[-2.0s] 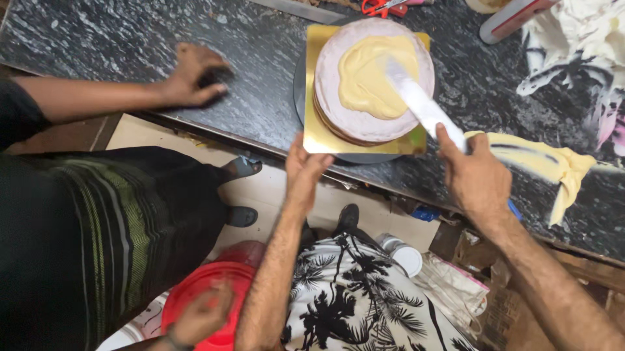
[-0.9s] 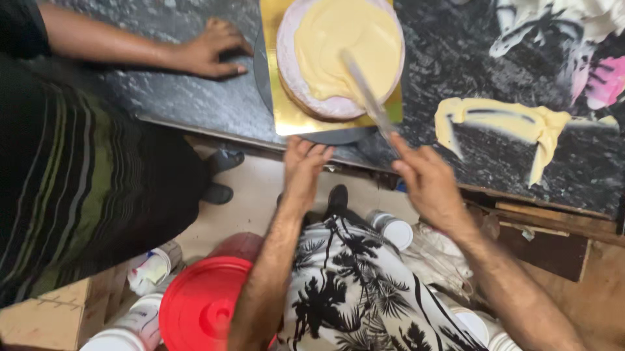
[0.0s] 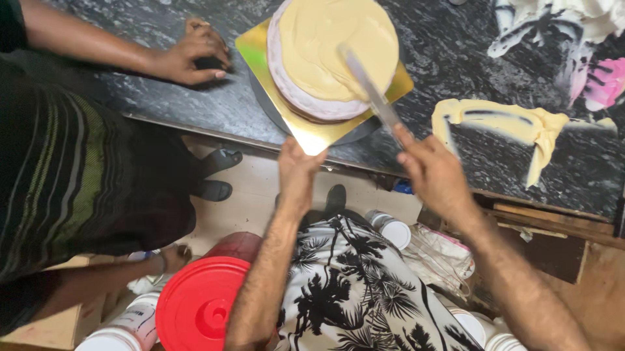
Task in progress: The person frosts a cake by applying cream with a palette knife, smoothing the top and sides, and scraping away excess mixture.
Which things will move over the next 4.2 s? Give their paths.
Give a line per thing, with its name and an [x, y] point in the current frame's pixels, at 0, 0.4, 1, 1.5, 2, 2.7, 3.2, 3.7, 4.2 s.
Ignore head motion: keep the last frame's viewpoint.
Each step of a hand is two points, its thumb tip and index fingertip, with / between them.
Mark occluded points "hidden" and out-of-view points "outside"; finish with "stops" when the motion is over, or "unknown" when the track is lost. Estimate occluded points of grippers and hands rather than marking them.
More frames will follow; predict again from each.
palette knife with blue handle: [387, 113] [407, 106] [367, 127] [372, 127] [400, 119] [395, 118] [423, 107] [392, 123] [389, 121]
round cake on gold board and turntable: [331, 57] [335, 56] [336, 58] [337, 52] [342, 55] [349, 56] [352, 67] [344, 65] [349, 61]
left hand: [322, 153]/[309, 129] [305, 158]/[290, 127] [325, 167]/[311, 138] [332, 168]/[325, 144] [333, 171]/[326, 149] [304, 155]/[295, 131] [255, 43]/[267, 49] [336, 184]/[311, 150] [345, 192]/[344, 167]
right hand: [401, 154]/[398, 123] [418, 149]/[415, 119] [379, 169]/[377, 139] [381, 163]/[377, 134] [399, 155]/[394, 129] [405, 156]/[407, 126] [436, 146]/[438, 120] [403, 164]/[402, 134] [397, 167]/[398, 137]

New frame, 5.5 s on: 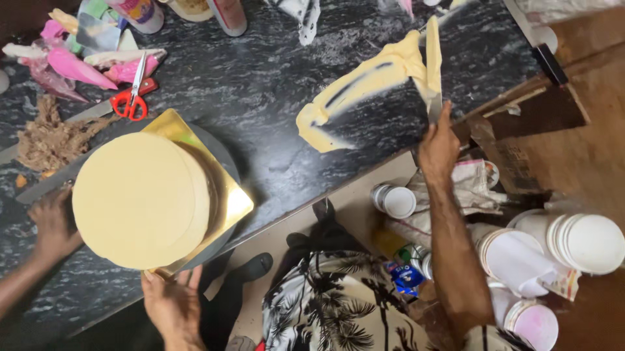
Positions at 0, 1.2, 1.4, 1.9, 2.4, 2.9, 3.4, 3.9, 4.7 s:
palette knife with blue handle: [435, 96] [390, 139] [403, 140] [334, 185] [356, 173] [336, 204] [401, 163] [420, 208] [216, 172]
round cake on gold board and turntable: [146, 200] [161, 186] [167, 181] [192, 166] [191, 164] [169, 180] [130, 208] [209, 172] [142, 191]
left hand: [146, 271]/[150, 253] [90, 226]/[59, 193] [90, 227]/[60, 195] [97, 230]/[66, 201] [96, 227]/[65, 197] [157, 260]/[153, 242] [141, 285]/[139, 267] [126, 248]/[135, 232] [168, 241]/[177, 225]
right hand: [431, 128]/[449, 104] [396, 170]/[385, 146] [411, 166]/[412, 140] [347, 203]/[351, 180] [359, 206]/[356, 173] [345, 224]/[342, 227] [420, 192]/[413, 175] [437, 259]/[434, 233] [220, 203]/[219, 174]

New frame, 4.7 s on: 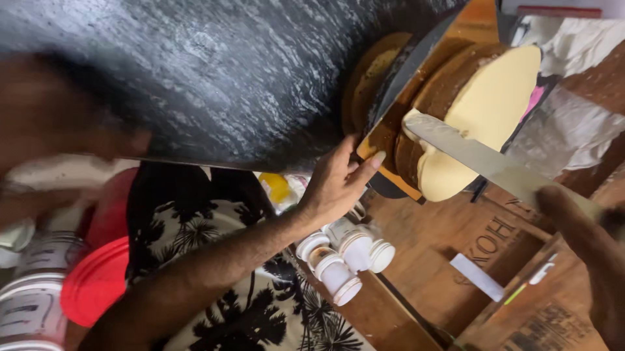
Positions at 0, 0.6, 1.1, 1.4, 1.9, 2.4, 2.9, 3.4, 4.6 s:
palette knife with blue handle: [513, 175] [528, 112] [488, 236] [473, 230] [439, 208] [409, 207] [413, 214] [566, 188] [472, 167]
round cake on gold board and turntable: [467, 119] [472, 110] [474, 117] [415, 105] [389, 85] [388, 82] [402, 89] [456, 119] [476, 110]
left hand: [379, 157]/[375, 142] [380, 132]/[373, 132] [405, 85]/[393, 87] [348, 96]/[341, 104] [332, 92]/[327, 81] [327, 84]/[318, 74] [346, 71]/[334, 63] [382, 174]/[372, 143] [388, 158]/[373, 118]
right hand: [561, 227]/[550, 198] [549, 194]/[534, 156] [529, 285]/[508, 251] [470, 254]/[478, 240] [425, 220]/[433, 211] [406, 225]/[401, 223] [413, 222]/[412, 209] [583, 216]/[578, 197] [515, 207]/[491, 174]

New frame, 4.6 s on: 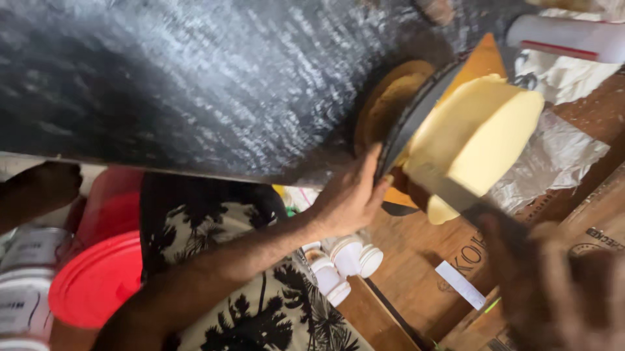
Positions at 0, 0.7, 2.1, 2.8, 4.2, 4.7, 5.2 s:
palette knife with blue handle: [478, 210] [449, 236] [411, 234] [479, 183] [513, 288] [416, 259] [430, 238]
round cake on gold board and turntable: [474, 146] [403, 126] [411, 115] [436, 151] [421, 161] [396, 123] [391, 130]
left hand: [389, 184]/[378, 142] [348, 155]/[334, 123] [291, 175]/[262, 141] [356, 150]/[345, 152] [361, 170]/[344, 152] [356, 144]/[357, 131] [359, 153]/[356, 137]
right hand: [517, 255]/[497, 220] [441, 252]/[448, 243] [411, 248]/[407, 232] [523, 238]/[509, 190] [490, 300]/[506, 280] [404, 265]/[412, 256] [415, 250]/[428, 242]

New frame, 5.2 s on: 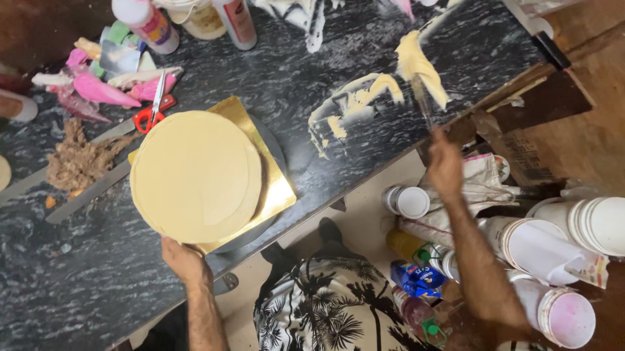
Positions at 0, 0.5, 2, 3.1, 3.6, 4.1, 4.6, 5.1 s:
palette knife with blue handle: [429, 122] [378, 141] [405, 167] [151, 168] [161, 136] [215, 254] [360, 172] [487, 100]
round cake on gold board and turntable: [198, 177] [208, 172] [189, 170] [226, 143] [227, 141] [248, 147] [245, 146] [213, 157]
left hand: [164, 233]/[175, 217] [169, 233]/[181, 221] [163, 238]/[170, 226] [192, 235]/[189, 221] [199, 240]/[194, 222] [181, 210]/[185, 195] [231, 228]/[173, 192] [209, 237]/[181, 213]
right hand: [433, 149]/[435, 127] [388, 155]/[391, 138] [415, 184]/[411, 168] [154, 169]/[140, 177] [172, 153]/[159, 145] [222, 260]/[207, 253] [466, 179]/[466, 168] [484, 138]/[483, 118]

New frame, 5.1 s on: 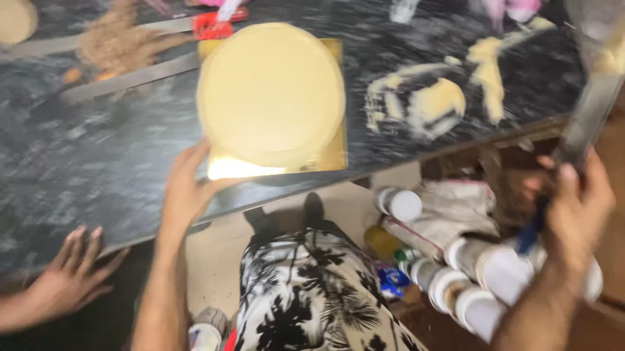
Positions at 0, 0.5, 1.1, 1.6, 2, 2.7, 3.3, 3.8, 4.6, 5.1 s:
palette knife with blue handle: [576, 137] [531, 145] [440, 156] [463, 160] [510, 182] [283, 114] [274, 119] [391, 142] [478, 160] [463, 138]
round cake on gold board and turntable: [271, 96] [306, 108] [306, 108] [288, 105] [311, 120] [310, 125] [321, 124] [350, 131] [297, 129] [294, 118]
left hand: [233, 182]/[210, 145] [406, 219]/[402, 175] [338, 214]/[330, 197] [264, 211]/[240, 186] [254, 196]/[248, 182] [243, 192]/[247, 186] [241, 176]/[243, 173] [269, 152]/[274, 144] [239, 176]/[249, 170] [230, 179]/[223, 172]
right hand: [558, 173]/[562, 153] [523, 165]/[533, 153] [448, 175]/[454, 163] [472, 180]/[468, 163] [520, 215]/[510, 184] [321, 129]/[280, 124] [311, 168]/[279, 156] unknown

